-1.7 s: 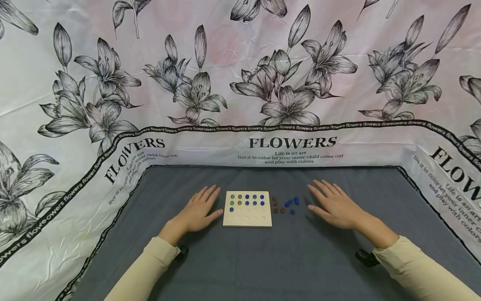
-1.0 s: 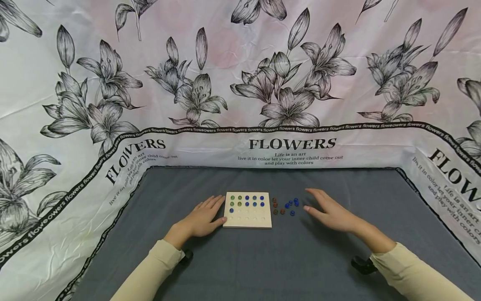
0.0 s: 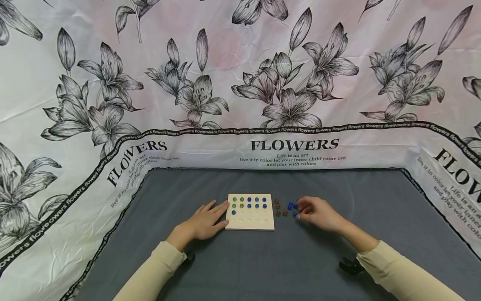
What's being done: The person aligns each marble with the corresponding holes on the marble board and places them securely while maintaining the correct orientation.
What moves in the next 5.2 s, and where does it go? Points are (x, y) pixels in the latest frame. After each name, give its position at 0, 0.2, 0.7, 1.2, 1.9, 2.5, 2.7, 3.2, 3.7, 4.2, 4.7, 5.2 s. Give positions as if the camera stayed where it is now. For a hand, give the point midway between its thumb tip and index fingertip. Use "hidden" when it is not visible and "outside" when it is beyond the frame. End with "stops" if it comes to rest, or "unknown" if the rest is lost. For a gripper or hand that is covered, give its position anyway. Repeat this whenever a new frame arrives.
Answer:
blue glass marble: (295, 215) (295, 215) (295, 212) (292, 211) (279, 208) (266, 209) (263, 210) (254, 210) (243, 211) (237, 214) (235, 216) (234, 219)
right hand: (299, 209) (297, 212) (296, 213) (293, 213) (282, 209) (268, 210) (265, 211) (256, 211) (245, 211) (240, 215) (237, 216) (236, 217)

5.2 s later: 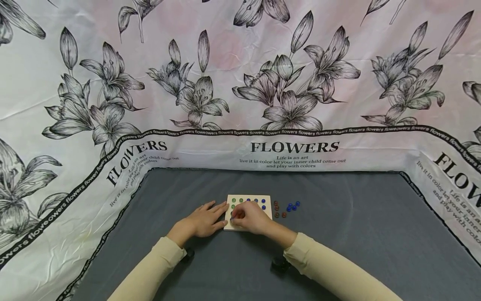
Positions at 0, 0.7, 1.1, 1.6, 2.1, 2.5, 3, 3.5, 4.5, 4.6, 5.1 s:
right hand: (235, 219) (236, 219) (243, 221) (258, 224) (280, 224) (297, 215) (305, 203) (302, 201) stops

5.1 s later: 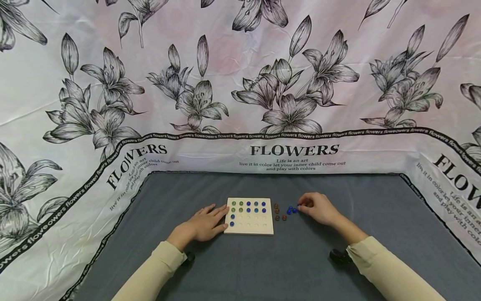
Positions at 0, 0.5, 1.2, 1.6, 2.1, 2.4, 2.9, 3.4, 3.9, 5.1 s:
blue glass marble: (299, 206) (301, 209) (291, 209) (281, 210) (270, 213) (265, 213) (253, 214) (244, 216) stops
right hand: (301, 205) (303, 207) (293, 210) (284, 212) (272, 214) (267, 215) (255, 215) (246, 216) stops

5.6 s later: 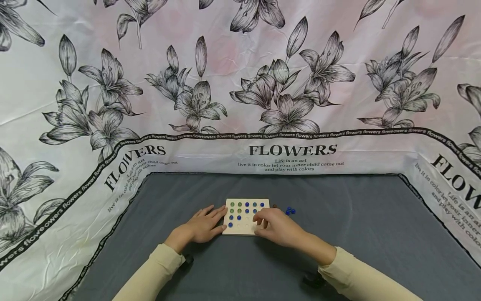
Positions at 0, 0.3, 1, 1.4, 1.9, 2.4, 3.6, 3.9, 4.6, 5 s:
blue glass marble: (293, 212) (293, 212) (293, 212) (293, 212) (293, 212) (293, 209) (290, 212) (285, 212) (271, 211) (263, 213)
right hand: (257, 226) (268, 228) (288, 223) (295, 210) (296, 208) (295, 208) (292, 213) (287, 212) (271, 212) (263, 214)

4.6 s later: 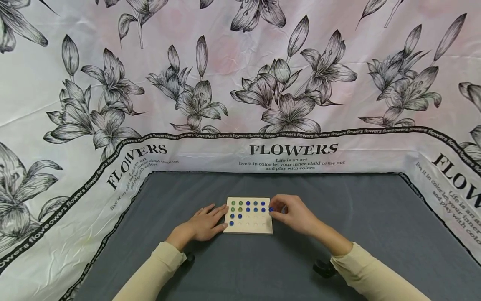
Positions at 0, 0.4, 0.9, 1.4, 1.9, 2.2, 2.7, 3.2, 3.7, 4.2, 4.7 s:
blue glass marble: (271, 209) (264, 211) (253, 216) (246, 221) (241, 221) (241, 221) stops
right hand: (272, 210) (264, 212) (255, 218) (248, 221) (243, 223) (243, 222) (242, 222) (243, 223) (249, 227) (263, 226) (278, 219)

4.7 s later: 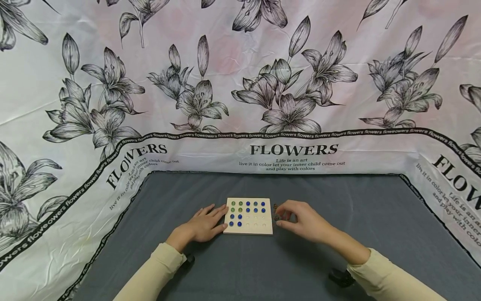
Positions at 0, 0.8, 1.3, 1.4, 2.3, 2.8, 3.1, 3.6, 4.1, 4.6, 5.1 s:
blue glass marble: (290, 208) (290, 208) (290, 208) (290, 208) (290, 206) (293, 205) (295, 204) (293, 205) (286, 207) (279, 206) (273, 206)
right hand: (279, 219) (297, 201) (295, 202) (295, 203) (293, 204) (297, 203) (297, 203) (294, 206) (288, 207) (280, 208) (274, 208)

